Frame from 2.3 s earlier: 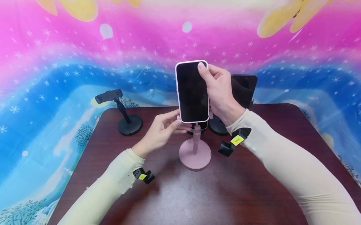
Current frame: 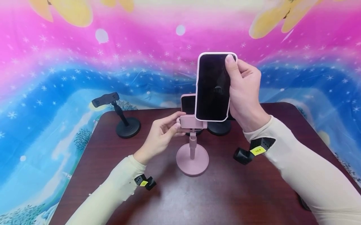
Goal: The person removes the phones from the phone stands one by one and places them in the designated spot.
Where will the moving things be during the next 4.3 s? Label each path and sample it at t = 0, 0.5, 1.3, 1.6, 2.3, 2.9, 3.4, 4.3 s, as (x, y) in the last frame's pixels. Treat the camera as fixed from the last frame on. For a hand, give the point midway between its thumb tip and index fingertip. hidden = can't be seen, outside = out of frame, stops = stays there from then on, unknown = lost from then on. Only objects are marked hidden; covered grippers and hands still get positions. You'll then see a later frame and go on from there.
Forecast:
phone in white case: (215, 87) (225, 91) (232, 105) (234, 109) (235, 119) (235, 127) (239, 136) (242, 141)
pink phone stand: (193, 144) (193, 144) (193, 144) (193, 144) (193, 144) (193, 144) (191, 143) (183, 142)
left hand: (185, 119) (185, 118) (186, 118) (187, 117) (188, 119) (187, 119) (183, 118) (173, 117)
right hand: (224, 56) (235, 60) (243, 74) (245, 80) (244, 92) (244, 103) (246, 113) (249, 120)

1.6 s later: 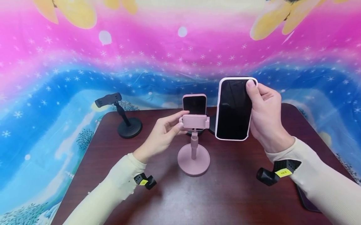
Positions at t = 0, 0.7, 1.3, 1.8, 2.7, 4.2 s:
phone in white case: (235, 109) (236, 119) (237, 126) (240, 135) (243, 141) (259, 150)
pink phone stand: (194, 144) (194, 144) (194, 144) (192, 143) (185, 141) (159, 121)
left hand: (189, 118) (189, 119) (188, 119) (185, 118) (174, 117) (142, 97)
right hand: (246, 80) (245, 93) (245, 103) (247, 113) (250, 120) (265, 130)

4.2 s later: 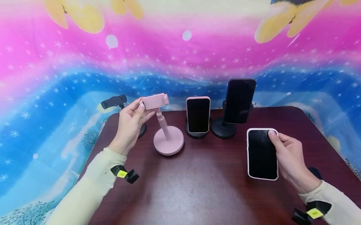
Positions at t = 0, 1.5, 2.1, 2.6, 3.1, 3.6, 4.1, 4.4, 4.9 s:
phone in white case: (263, 154) (269, 161) (273, 166) (281, 173) (287, 180) (291, 186) (293, 190) stops
pink phone stand: (162, 123) (157, 112) (154, 110) stops
left hand: (147, 99) (144, 89) (142, 88) stops
right hand: (269, 133) (275, 141) (278, 146) (285, 153) (290, 161) (292, 166) (293, 168) (292, 171) (291, 173)

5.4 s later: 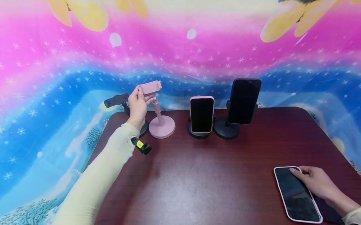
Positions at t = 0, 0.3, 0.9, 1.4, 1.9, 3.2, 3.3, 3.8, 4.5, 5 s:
left hand: (144, 86) (143, 86) (143, 90) (151, 104) (163, 121) (178, 139) (179, 140) (183, 142) (186, 141) (187, 139)
right hand: (296, 175) (297, 175) (300, 177) (296, 178) (298, 179) (292, 172) (288, 170) (261, 166) (235, 159) (224, 153)

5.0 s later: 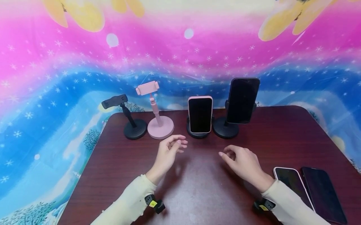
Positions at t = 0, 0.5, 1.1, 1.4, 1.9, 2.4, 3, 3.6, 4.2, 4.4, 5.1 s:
phone in pink case: (200, 114) (200, 114) (200, 114) (200, 114) (200, 114) (200, 114) (200, 114) (199, 115) (198, 117) (198, 118) (199, 130)
short black phone stand: (199, 134) (199, 134) (199, 134) (199, 134) (199, 134) (198, 134) (199, 134) (198, 135) (198, 138) (198, 141) (198, 153)
left hand: (185, 140) (185, 133) (185, 126) (186, 122) (190, 118) (192, 116) (195, 117) (194, 118) (192, 120) (192, 122) (193, 134)
right hand: (223, 153) (218, 143) (213, 128) (213, 123) (210, 119) (205, 117) (205, 118) (204, 119) (203, 121) (203, 123) (205, 136)

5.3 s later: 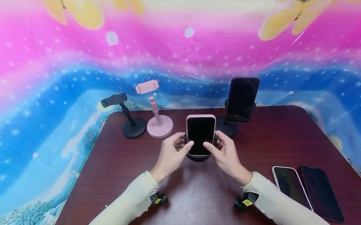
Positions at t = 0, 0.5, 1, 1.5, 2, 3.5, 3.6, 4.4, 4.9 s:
phone in pink case: (201, 135) (202, 142) stops
right hand: (207, 141) (207, 147) (207, 148) (210, 145) (208, 130) (203, 130) stops

